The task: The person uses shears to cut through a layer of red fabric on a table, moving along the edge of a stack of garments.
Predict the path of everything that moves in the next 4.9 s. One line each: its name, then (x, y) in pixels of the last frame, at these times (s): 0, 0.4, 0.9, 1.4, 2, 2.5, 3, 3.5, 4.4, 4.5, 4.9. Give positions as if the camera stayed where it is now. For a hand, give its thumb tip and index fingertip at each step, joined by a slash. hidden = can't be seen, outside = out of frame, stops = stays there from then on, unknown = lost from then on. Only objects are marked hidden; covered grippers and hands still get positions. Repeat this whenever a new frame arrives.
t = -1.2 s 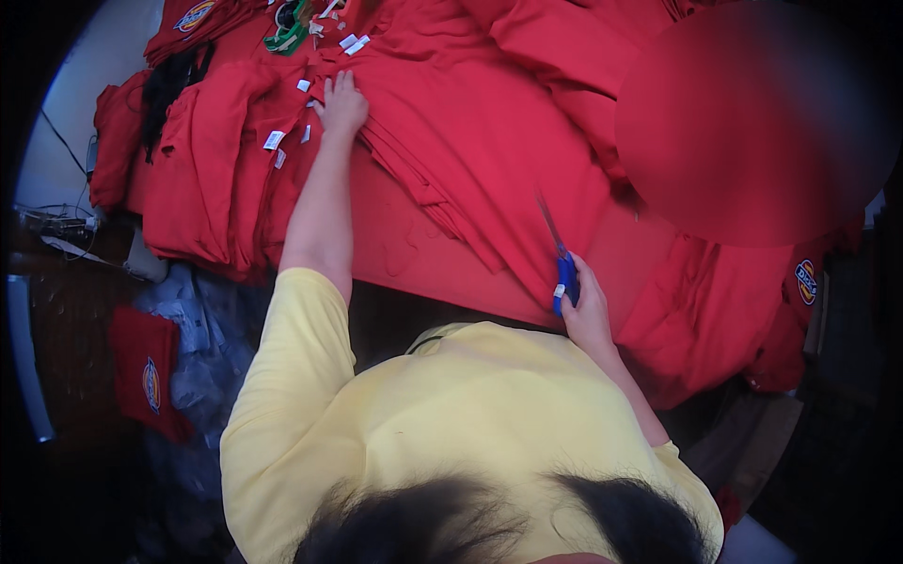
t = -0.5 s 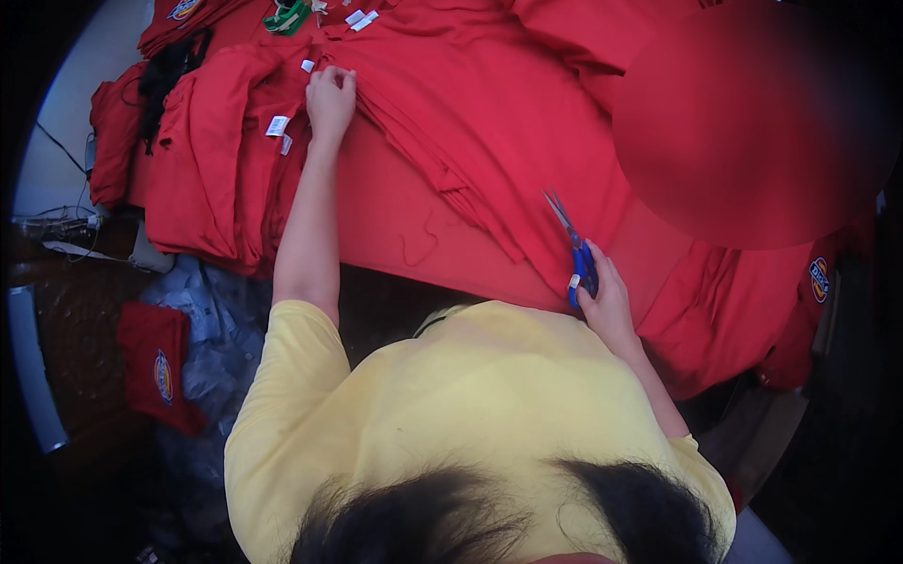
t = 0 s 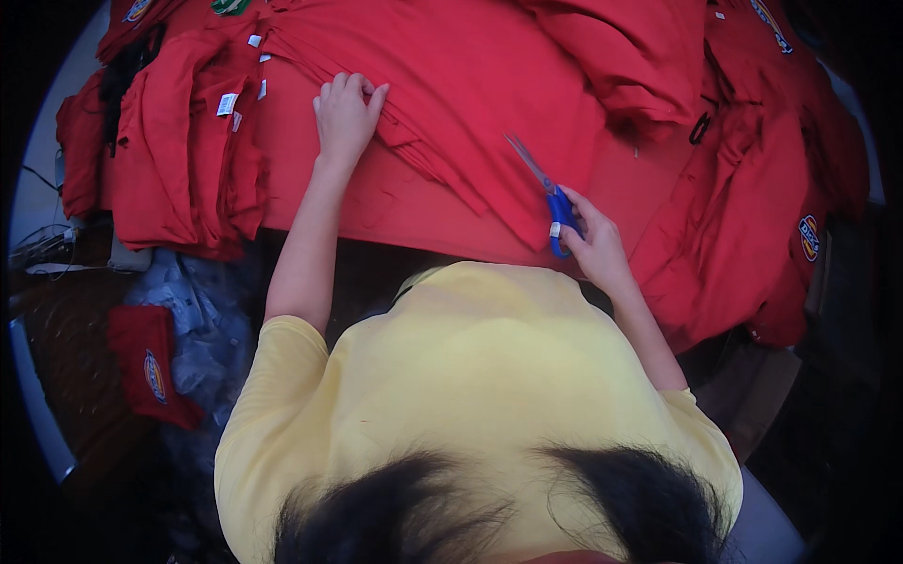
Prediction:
blue-handled shears: (553, 197) (523, 147) (480, 135) (466, 133) (454, 121) (441, 106) (488, 125) (510, 225) (633, 152) (621, 162) (564, 159)
red garment: (459, 85) (453, 71) (447, 69) (444, 63) (437, 53) (432, 42) (442, 61) (455, 74) (449, 75) (462, 73) (447, 91)
left hand: (387, 86)/(365, 92) (399, 91)/(389, 107) (394, 92)/(395, 96) (411, 104)/(403, 86) (417, 104)/(402, 75) (396, 88)/(387, 59) (351, 106)/(328, 81) (409, 136)/(359, 98) (439, 83)/(430, 76) (468, 123)/(469, 109) (450, 255)/(450, 245)
right hand: (558, 228)/(565, 191) (530, 186)/(532, 143) (489, 170)/(493, 132) (486, 166)/(488, 122) (479, 146)/(474, 109) (467, 127)/(459, 94) (520, 148)/(495, 128) (541, 230)/(514, 204) (618, 170)/(629, 146) (605, 185)/(617, 158) (560, 199)/(564, 153)

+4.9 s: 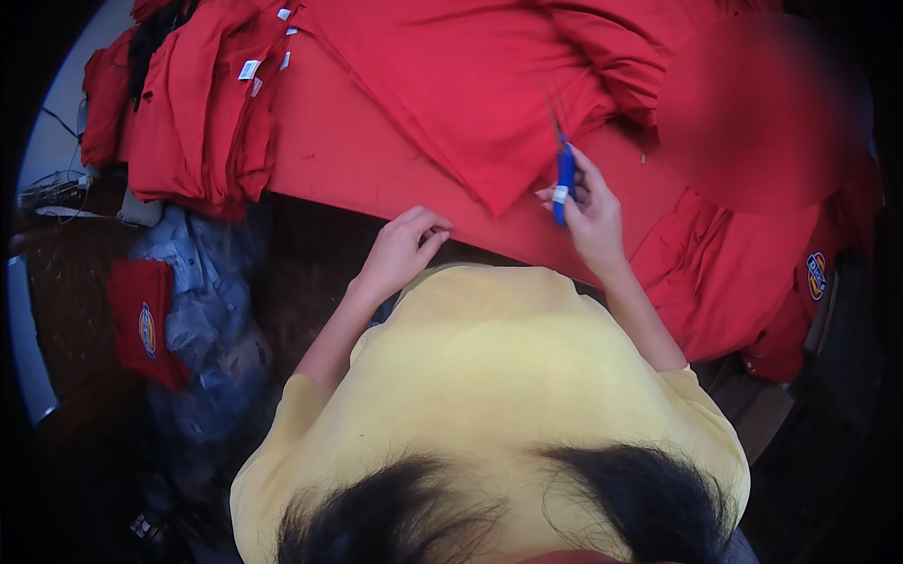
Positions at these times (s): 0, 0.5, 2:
blue-handled shears: (566, 155) (528, 175) (498, 180)
left hand: (444, 238)/(444, 229) (430, 160)/(428, 160) (462, 148)/(456, 120)
right hand: (558, 195)/(567, 149) (531, 207)/(532, 166) (516, 209)/(514, 172)

